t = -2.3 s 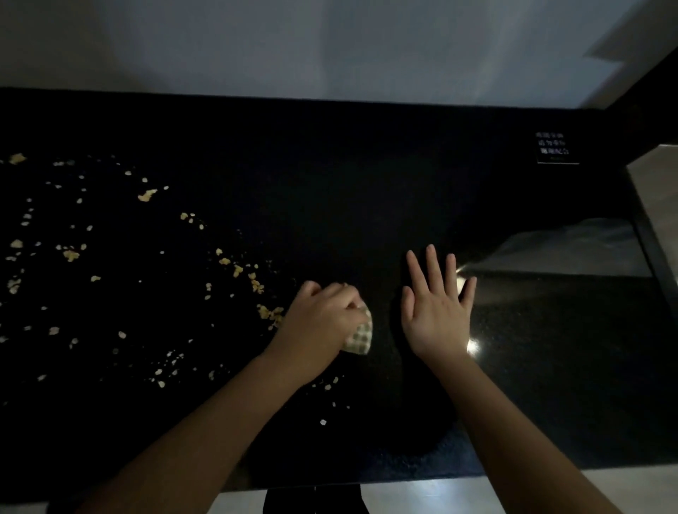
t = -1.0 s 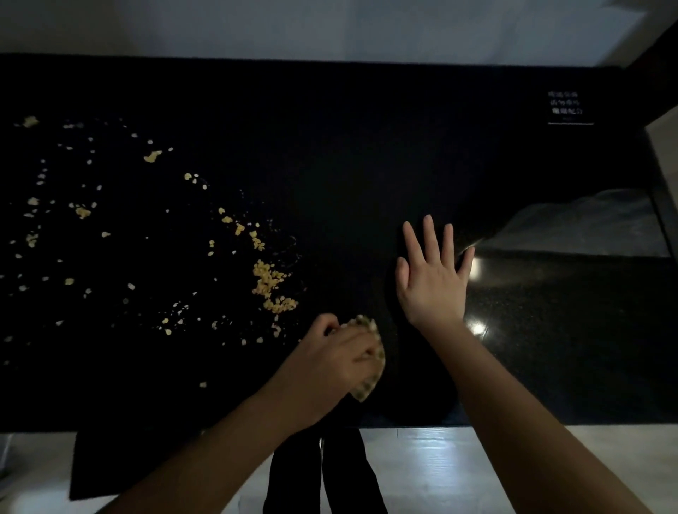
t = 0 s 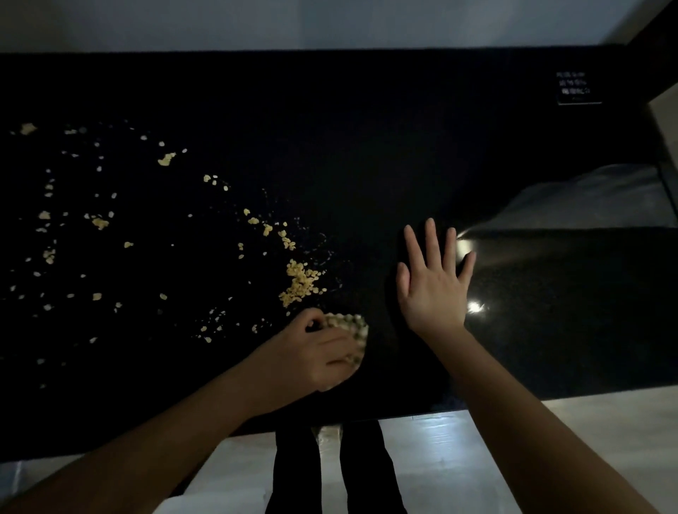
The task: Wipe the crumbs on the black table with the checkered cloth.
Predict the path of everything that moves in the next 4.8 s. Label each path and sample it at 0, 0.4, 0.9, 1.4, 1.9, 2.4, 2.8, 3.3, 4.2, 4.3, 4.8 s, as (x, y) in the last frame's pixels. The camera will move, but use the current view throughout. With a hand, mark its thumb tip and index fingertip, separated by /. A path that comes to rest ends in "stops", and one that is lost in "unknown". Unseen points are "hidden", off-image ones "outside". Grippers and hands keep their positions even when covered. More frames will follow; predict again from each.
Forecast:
checkered cloth: (350, 334) (328, 304) (291, 271) (324, 229) (251, 243) (298, 312) (256, 312) (253, 341) (279, 199) (259, 215) (224, 187)
pile of oat crumbs: (301, 282) (302, 271) (265, 273) (228, 275) (244, 292) (226, 281) (214, 263) (211, 281) stops
left hand: (339, 361)/(348, 366) (323, 323)/(332, 324) (287, 292)/(301, 277) (318, 235)/(330, 229) (243, 254)/(259, 237) (293, 328)/(306, 335) (245, 324)/(264, 333) (239, 365)/(254, 369) (267, 196)/(280, 186) (251, 211)/(263, 201) (209, 175)/(221, 169)
right hand: (403, 264)/(413, 228) (383, 265)/(391, 231) (393, 253)/(410, 221) (360, 248)/(371, 215) (359, 248)/(371, 214) (358, 247)/(372, 214) (330, 274)/(345, 239) (330, 275)/(344, 239) (325, 220)/(342, 188) (324, 220)/(342, 188) (302, 208)/(320, 177)

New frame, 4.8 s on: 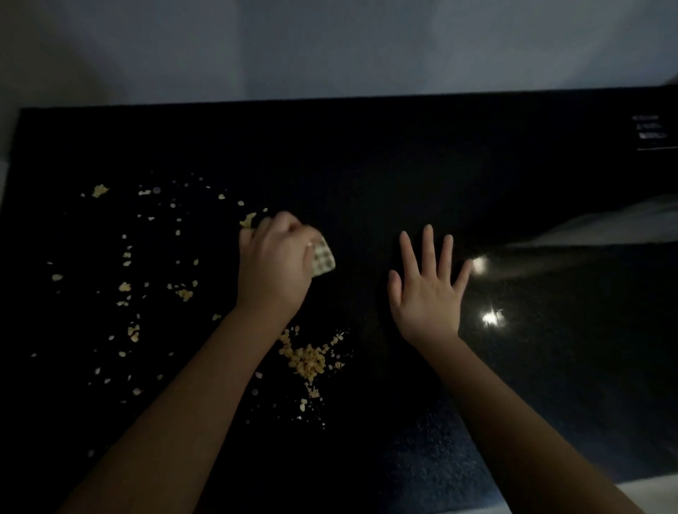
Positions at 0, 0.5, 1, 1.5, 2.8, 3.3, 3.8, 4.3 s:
checkered cloth: (320, 255) (321, 290) (268, 180) (296, 292) (350, 352) (342, 392) (301, 389) (231, 226)
pile of oat crumbs: (307, 361) (307, 361) (307, 361) (307, 361) (260, 348) (261, 369) (267, 350) (275, 366)
left hand: (305, 244)/(315, 236) (311, 285)/(316, 273) (252, 171)/(250, 168) (286, 283)/(286, 272) (340, 366)/(357, 361) (346, 410)/(356, 409) (294, 411)/(311, 401) (211, 219)/(219, 208)
right hand: (393, 271)/(408, 235) (361, 244)/(373, 207) (357, 240)/(368, 203) (357, 240)/(368, 205) (396, 295)/(402, 259) (366, 322)/(370, 281) (366, 322)/(369, 280) (306, 250)/(312, 211)

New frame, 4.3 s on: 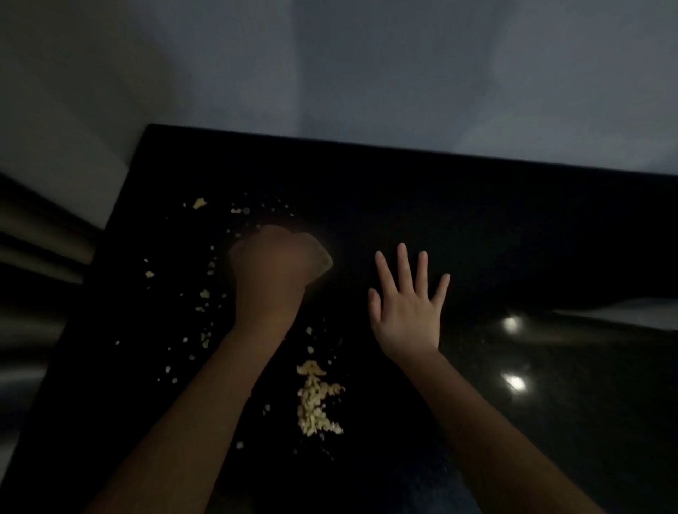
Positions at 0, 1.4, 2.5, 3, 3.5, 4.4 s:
checkered cloth: (316, 258) (290, 191) (251, 198) (224, 195) (216, 153) (184, 135)
left hand: (301, 249)/(307, 240) (277, 183)/(274, 180) (238, 191)/(236, 191) (212, 188)/(211, 184) (204, 146)/(202, 148) (172, 137)/(168, 131)
right hand: (373, 290)/(384, 254) (346, 222)/(358, 189) (303, 223)/(315, 188) (289, 208)/(297, 172) (272, 191)/(281, 159) (254, 193)/(266, 160)

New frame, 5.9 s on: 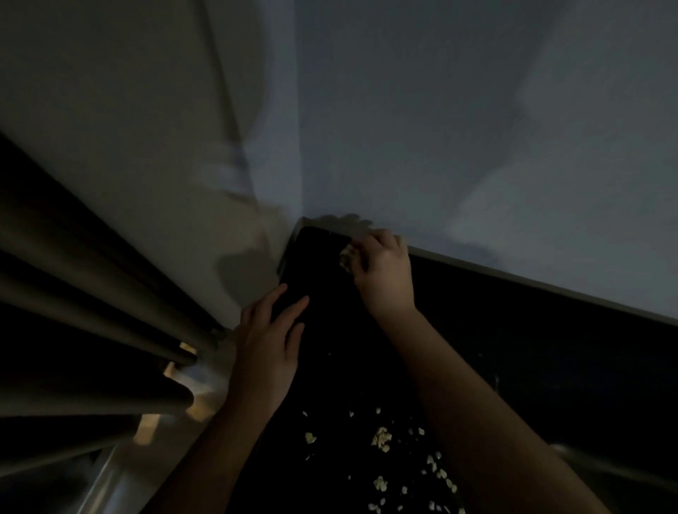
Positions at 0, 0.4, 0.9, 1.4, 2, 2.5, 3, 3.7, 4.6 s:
checkered cloth: (351, 258) (376, 325) (388, 343) (456, 281) (522, 313) (425, 403) (348, 339) (323, 274) (295, 252)
left hand: (297, 322)/(305, 299) (298, 324)/(307, 300) (296, 321)/(312, 293) (302, 320)/(319, 290) (302, 322)/(319, 291) (296, 330)/(291, 290) (273, 352)/(266, 311) (270, 359)/(267, 320) (280, 306)/(283, 298)
right hand: (359, 259)/(357, 249) (389, 321)/(377, 305) (401, 344)/(386, 326) (460, 283)/(463, 275) (530, 314)/(532, 304) (428, 400)/(420, 382) (355, 343)/(350, 324) (340, 279)/(326, 256) (300, 252)/(287, 240)

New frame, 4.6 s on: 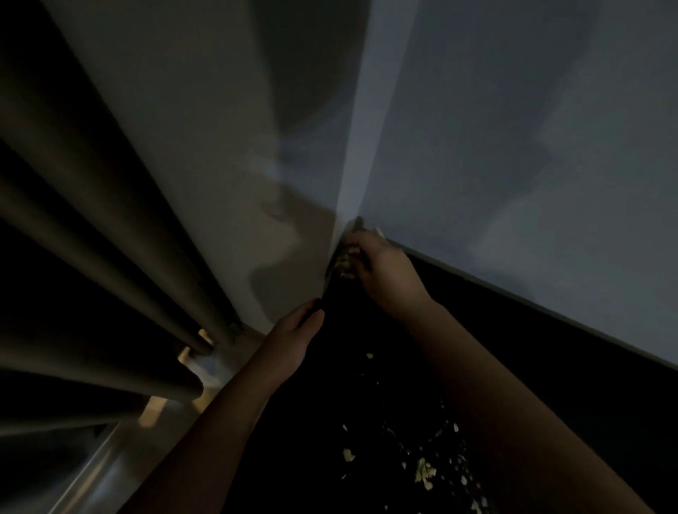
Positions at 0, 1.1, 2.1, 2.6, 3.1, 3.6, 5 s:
checkered cloth: (350, 258) (369, 427) (412, 512) (453, 421) (552, 436) outside outside
left hand: (326, 311)/(332, 303) (297, 407)/(282, 365) (306, 453)/(292, 392) (311, 455)/(294, 394) (433, 467)/(421, 395) (446, 479)/(442, 403) outside
right hand: (356, 258)/(344, 245) (378, 434)/(354, 412) (420, 509)/(407, 476) (458, 426)/(457, 402) (558, 437)/(557, 412) outside outside

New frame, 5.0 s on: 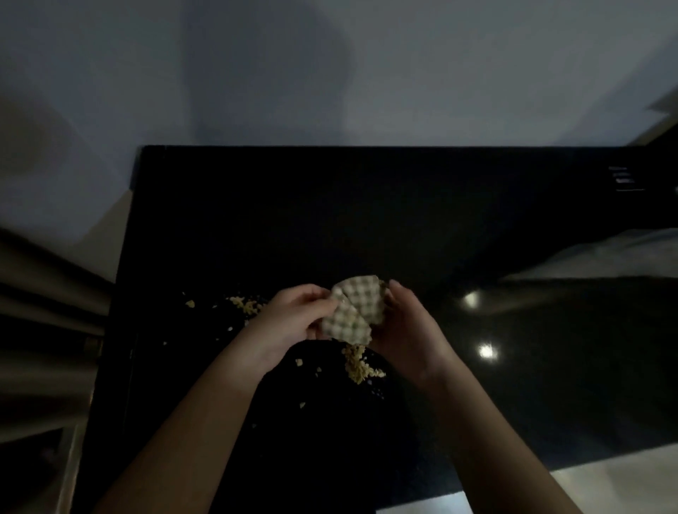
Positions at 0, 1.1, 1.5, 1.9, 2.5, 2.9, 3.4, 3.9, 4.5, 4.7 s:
checkered cloth: (355, 307) (422, 326) (426, 322) (421, 314) (367, 320) (403, 309) (395, 325) (358, 363) (349, 301) (294, 339)
pile of oat crumbs: (359, 366) (359, 366) (359, 366) (359, 366) (359, 366) (359, 366) (359, 366) (336, 381) (287, 413) (287, 413)
left hand: (338, 302)/(343, 303) (415, 320)/(419, 304) (406, 316)/(413, 301) (404, 313)/(415, 304) (350, 306)/(368, 308) (314, 401)/(278, 338) (309, 434)/(268, 353) (281, 458)/(245, 373) (243, 426)/(213, 348) (242, 427)/(216, 350)
right hand: (383, 282)/(349, 289) (446, 329)/(434, 320) (439, 329)/(439, 309) (426, 317)/(427, 303) (374, 345)/(366, 322) (410, 323)/(416, 289) (412, 330)/(404, 306) (355, 387)/(357, 348) (356, 321)/(356, 286) (311, 356)/(292, 329)

